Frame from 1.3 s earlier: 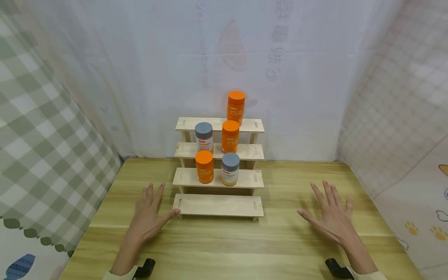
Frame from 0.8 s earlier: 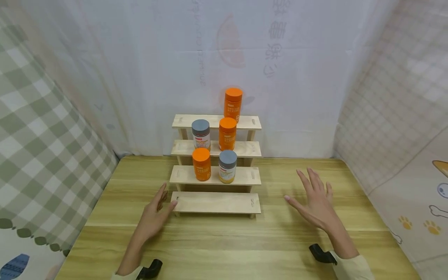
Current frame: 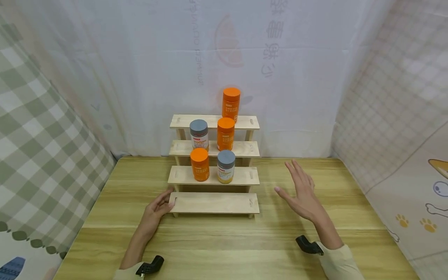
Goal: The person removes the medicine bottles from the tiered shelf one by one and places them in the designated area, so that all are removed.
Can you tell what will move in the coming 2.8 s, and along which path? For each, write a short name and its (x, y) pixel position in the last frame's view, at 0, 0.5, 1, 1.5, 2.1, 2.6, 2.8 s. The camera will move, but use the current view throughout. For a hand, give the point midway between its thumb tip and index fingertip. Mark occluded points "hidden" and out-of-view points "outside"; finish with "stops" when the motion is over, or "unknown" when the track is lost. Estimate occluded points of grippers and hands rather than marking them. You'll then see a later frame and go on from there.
right hand: (286, 175) (280, 165) (275, 150) (269, 136) (261, 119) (253, 107) (249, 104)

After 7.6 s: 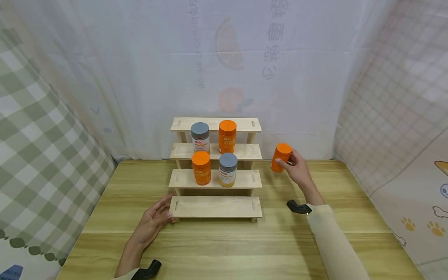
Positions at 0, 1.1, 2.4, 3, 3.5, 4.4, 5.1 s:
orange medicine bottle: (281, 157) (281, 167) stops
right hand: (285, 154) (284, 164) (295, 157) (290, 151) (275, 145) (249, 137) (231, 132)

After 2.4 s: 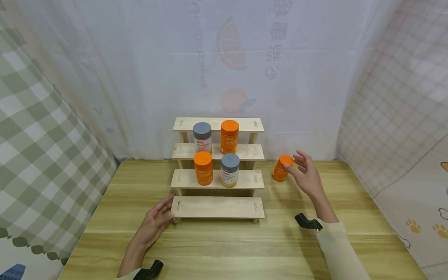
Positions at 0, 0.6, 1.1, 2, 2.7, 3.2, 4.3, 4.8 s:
orange medicine bottle: (229, 137) (229, 137) (229, 137) (229, 137) (230, 137) (229, 137) (247, 139) (259, 141)
right hand: (297, 157) (292, 151) (278, 146) (251, 137) (233, 132) (229, 132) (248, 135) (261, 136)

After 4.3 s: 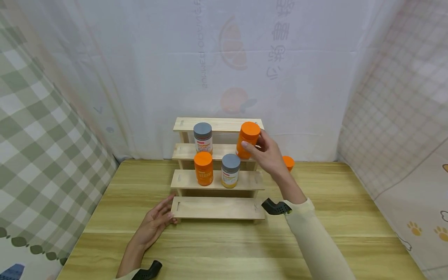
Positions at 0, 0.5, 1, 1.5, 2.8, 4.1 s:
orange medicine bottle: (248, 140) (260, 141) (274, 141) (290, 141) (312, 159) (301, 171)
right hand: (249, 136) (261, 136) (277, 136) (293, 136) (317, 154) (308, 165)

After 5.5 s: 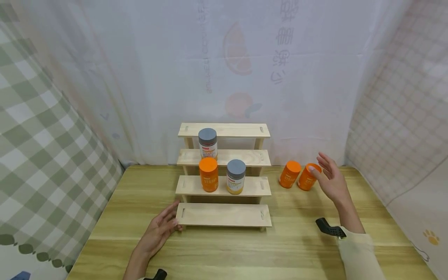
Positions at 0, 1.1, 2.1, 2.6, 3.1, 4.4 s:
right hand: (321, 159) (285, 152) (256, 144) (239, 140) (224, 138) (210, 141)

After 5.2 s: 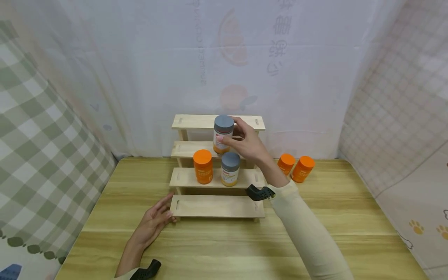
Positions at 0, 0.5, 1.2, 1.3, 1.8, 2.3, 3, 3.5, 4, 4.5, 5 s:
gray-capped bottle with white label: (223, 135) (236, 135) (258, 138) (262, 139) (283, 146) (289, 158) (292, 171) (290, 178) (289, 182) stops
right hand: (224, 128) (238, 128) (262, 132) (266, 133) (287, 141) (295, 154) (296, 168) (295, 174) stops

